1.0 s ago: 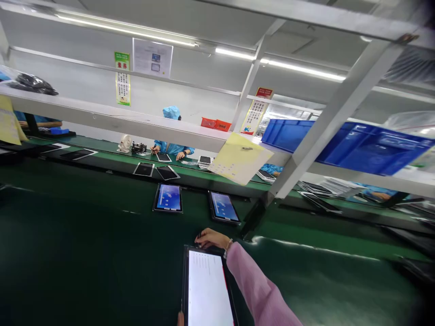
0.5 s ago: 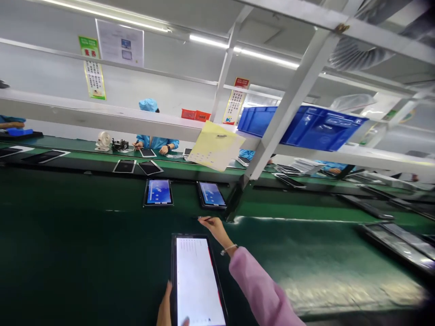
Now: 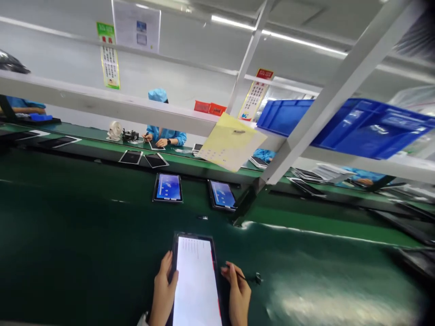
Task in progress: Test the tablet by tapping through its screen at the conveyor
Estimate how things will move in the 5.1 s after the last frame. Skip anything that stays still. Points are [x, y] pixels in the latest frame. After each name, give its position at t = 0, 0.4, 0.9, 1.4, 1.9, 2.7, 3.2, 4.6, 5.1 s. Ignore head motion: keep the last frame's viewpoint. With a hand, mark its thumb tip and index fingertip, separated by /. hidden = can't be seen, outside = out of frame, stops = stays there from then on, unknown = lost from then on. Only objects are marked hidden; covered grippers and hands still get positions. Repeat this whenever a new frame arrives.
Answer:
black-framed tablet: [196, 283] [186, 287] [175, 286] [175, 286] [176, 280] [176, 280] [177, 280] [177, 278] [178, 270]
short black USB adapter cable: [247, 278] [227, 282] [214, 278] [218, 281] [215, 281] [217, 281] [233, 273] hidden hidden
left hand: [177, 273]/[171, 257] [173, 234]/[171, 231] [163, 222]/[166, 224] [165, 223]/[168, 225] [163, 262]/[155, 244] [161, 247]/[153, 238] [155, 264]/[151, 253] [159, 264]/[154, 254] [163, 249]/[153, 241]
right hand: [233, 271]/[228, 268] [203, 268]/[210, 253] [187, 268]/[199, 248] [197, 265]/[201, 250] [191, 266]/[198, 248] [197, 262]/[200, 249] [215, 265]/[206, 268] unknown

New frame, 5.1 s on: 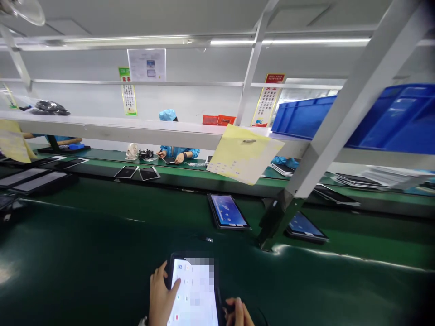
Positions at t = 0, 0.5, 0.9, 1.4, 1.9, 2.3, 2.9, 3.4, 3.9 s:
black-framed tablet: [194, 301] [193, 312] [195, 314] [195, 318] [196, 318] [195, 314] [195, 313] [196, 316] [195, 318]
left hand: [177, 273]/[167, 262] [168, 285]/[165, 269] [170, 287]/[167, 270] [171, 284]/[169, 269] [169, 286]/[170, 270] [170, 286]/[169, 270] [170, 289]/[170, 271] [175, 299]/[175, 274] [164, 284]/[166, 269]

